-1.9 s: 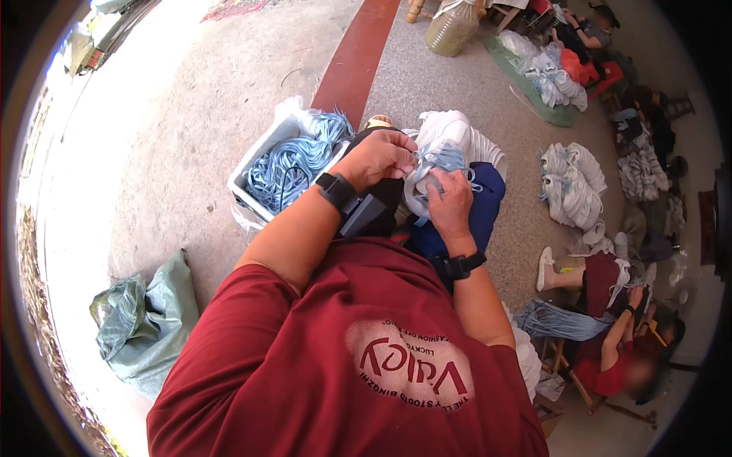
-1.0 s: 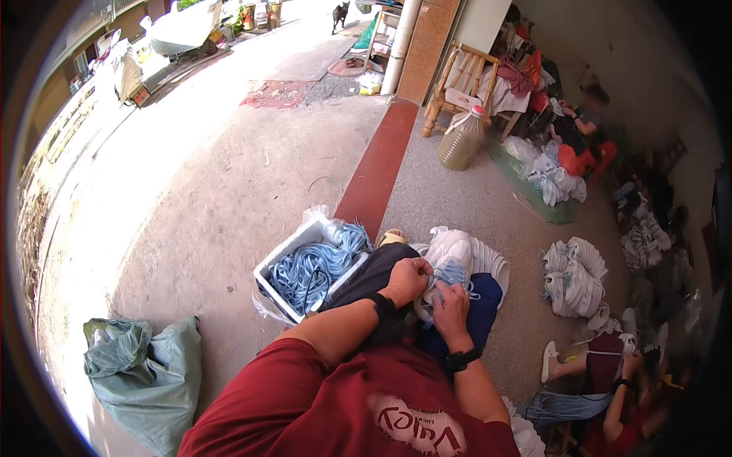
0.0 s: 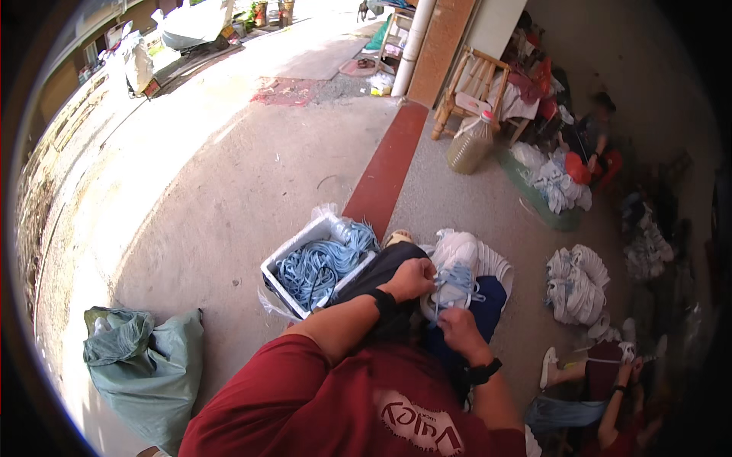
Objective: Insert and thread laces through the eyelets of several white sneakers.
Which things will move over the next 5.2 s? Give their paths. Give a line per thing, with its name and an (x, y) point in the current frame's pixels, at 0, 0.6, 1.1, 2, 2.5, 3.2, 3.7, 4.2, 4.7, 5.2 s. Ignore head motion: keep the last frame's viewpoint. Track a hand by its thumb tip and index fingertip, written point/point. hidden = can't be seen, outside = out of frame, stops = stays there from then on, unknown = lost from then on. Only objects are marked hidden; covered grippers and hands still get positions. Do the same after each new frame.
white sneaker upper with blue trim: (453, 272) (451, 276) (490, 278) (541, 277) (456, 270) hidden hidden hidden hidden hidden
white sneaker upper with blue trim: hidden hidden (449, 268) (449, 270) (389, 196) (458, 267) (458, 272) (451, 277) stops
light blue shoelace: (455, 282) (453, 275) (510, 274) (566, 280) (460, 267) hidden hidden hidden hidden hidden
left hand: (432, 285)/(431, 274) (428, 265)/(427, 267) (423, 252)/(424, 256) (417, 280)/(425, 263) (356, 210)/(360, 193) (429, 315)/(439, 306) (459, 287)/(460, 263) (343, 256)/(346, 250) (334, 260)/(335, 260) (333, 264)/(338, 258)
right hand: (441, 317)/(442, 318) (435, 322)/(438, 316) (476, 307)/(486, 295) (547, 296)/(554, 287) (440, 303)/(440, 296) (472, 273)/(484, 268) (453, 293)/(472, 277) (496, 314)/(502, 307) stops

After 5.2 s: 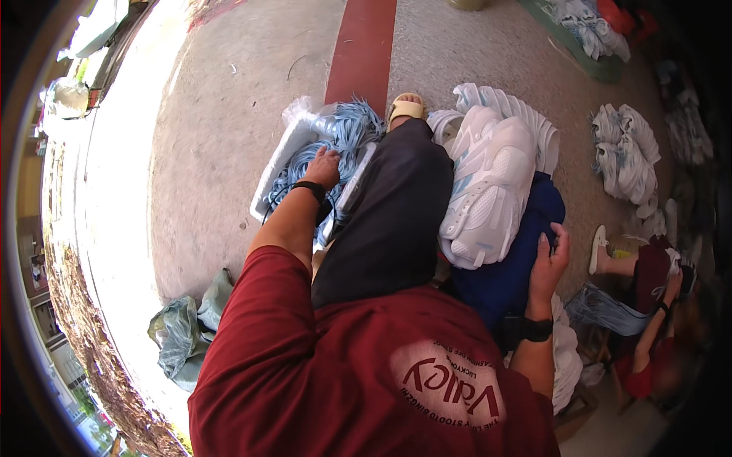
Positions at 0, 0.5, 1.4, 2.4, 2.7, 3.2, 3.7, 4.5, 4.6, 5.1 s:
light blue shoelace: hidden (329, 175) (412, 209) (487, 178) stops
left hand: (333, 170)/(338, 160) (336, 170)/(334, 172) (300, 174)/(298, 177) (480, 180)/(475, 182) (469, 175)/(462, 168) (462, 182)/(461, 173) (456, 178)/(454, 171) (466, 179)/(466, 175) (471, 178)/(468, 174) (465, 171)/(455, 165)
right hand: (546, 236)/(553, 225) (538, 233)/(549, 219) (510, 254)/(507, 259) (497, 178)/(504, 184) (492, 180)/(500, 181) stops

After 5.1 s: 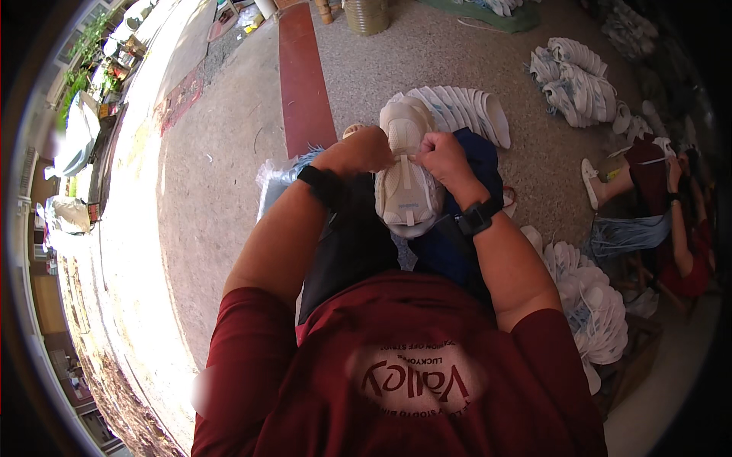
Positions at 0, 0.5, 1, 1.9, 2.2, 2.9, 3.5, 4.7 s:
light blue shoelace: (406, 158) (407, 158) (406, 155) (413, 155) (393, 157) (385, 160) (406, 148) (403, 149)
left hand: (387, 159)/(379, 160) (396, 161)/(390, 162) (394, 160)/(392, 159) (380, 164)/(377, 160) (339, 174)/(340, 165) (196, 202)/(199, 203) (189, 272)/(194, 274) (398, 166)/(410, 157)
right hand: (411, 159)/(424, 156) (416, 156)/(423, 156) (420, 157)/(427, 153) (451, 151)/(453, 149) (443, 159)/(436, 151) (654, 191)/(654, 188) (652, 236)/(653, 245) (426, 146)/(434, 148)

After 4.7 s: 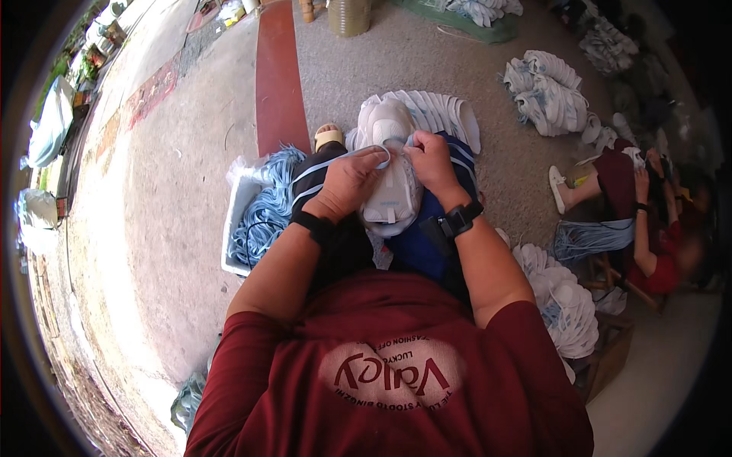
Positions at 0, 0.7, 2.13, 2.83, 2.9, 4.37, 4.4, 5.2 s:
white sneaker upper with blue trim: (391, 169) (384, 164) (390, 168) (390, 170) (390, 168) (384, 162) (383, 163) (375, 187)
left hand: (376, 167)/(388, 157) (389, 185)/(394, 173) (383, 160)/(380, 158) (390, 161)/(392, 154) (383, 163)/(386, 158) (385, 236)/(379, 230) (387, 235)/(382, 228) (564, 313)/(563, 301)
right hand: (403, 148)/(411, 150) (398, 150)/(406, 150) (400, 154)/(392, 148) (398, 156)/(390, 150) (398, 156)/(390, 150) (399, 154)/(400, 148) (398, 152)/(401, 148) (133, 237)/(141, 287)

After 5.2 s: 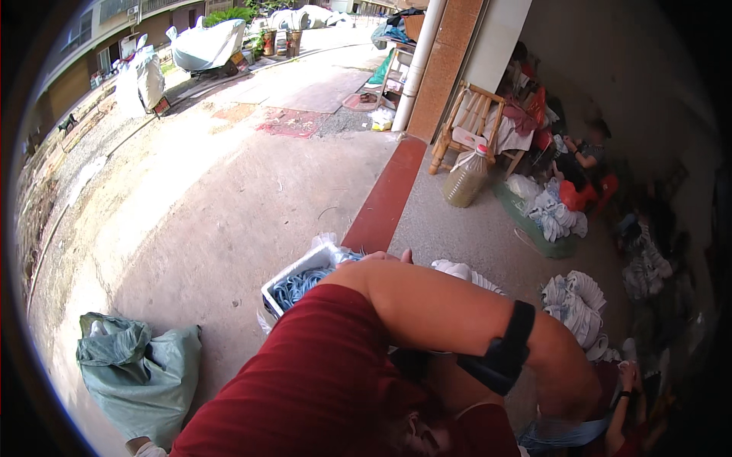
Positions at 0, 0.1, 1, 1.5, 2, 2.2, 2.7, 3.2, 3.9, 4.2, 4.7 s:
left hand: (532, 399)/(532, 396) (531, 393)/(532, 392) (514, 409)/(516, 407) (510, 411)/(513, 410) (496, 372)/(501, 369) (488, 361)/(494, 356) (477, 370)/(487, 366) (471, 399)/(482, 396) (408, 296)/(413, 294) (429, 295)/(429, 294) (445, 299)/(451, 299)
right hand: (375, 220)/(331, 239) (362, 219)/(310, 243) (430, 368)/(312, 434) (431, 362)/(321, 433) (383, 376)/(297, 448) (361, 384)/(286, 454) (324, 375)/(255, 427) (345, 375)/(282, 407) (445, 336)/(439, 338) (458, 343)/(458, 344) (444, 309)/(447, 294)

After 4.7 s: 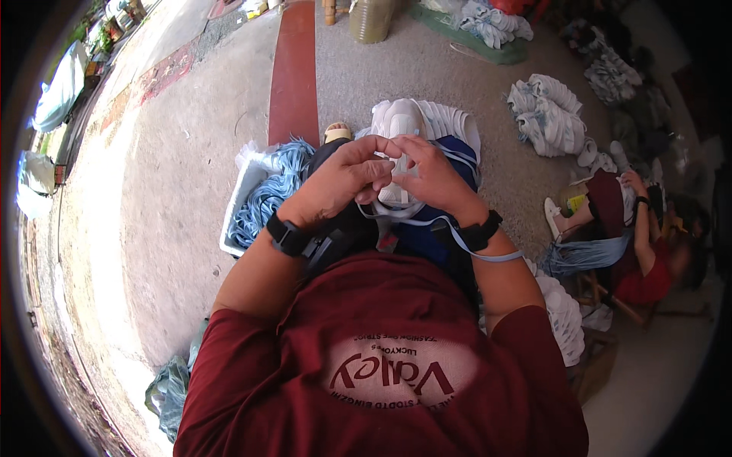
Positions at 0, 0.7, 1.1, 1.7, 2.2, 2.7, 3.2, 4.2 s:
light blue shoelace: (398, 166) (412, 146) (417, 149) (407, 143) (409, 138) (413, 144) (409, 143) (400, 145)
left hand: (388, 163)/(398, 158) (291, 173)/(298, 172) (335, 168)/(330, 171) (385, 150)/(377, 149) (389, 137)/(388, 137) (392, 148)/(386, 147) (391, 147)/(384, 148) (390, 152)/(392, 150)
right hand: (397, 170)/(392, 150) (589, 128)/(576, 118) (560, 135)/(553, 132) (391, 171)/(395, 160) (392, 175)/(396, 164) (392, 174)/(398, 168) (403, 157)/(403, 157) (399, 152)/(401, 151)

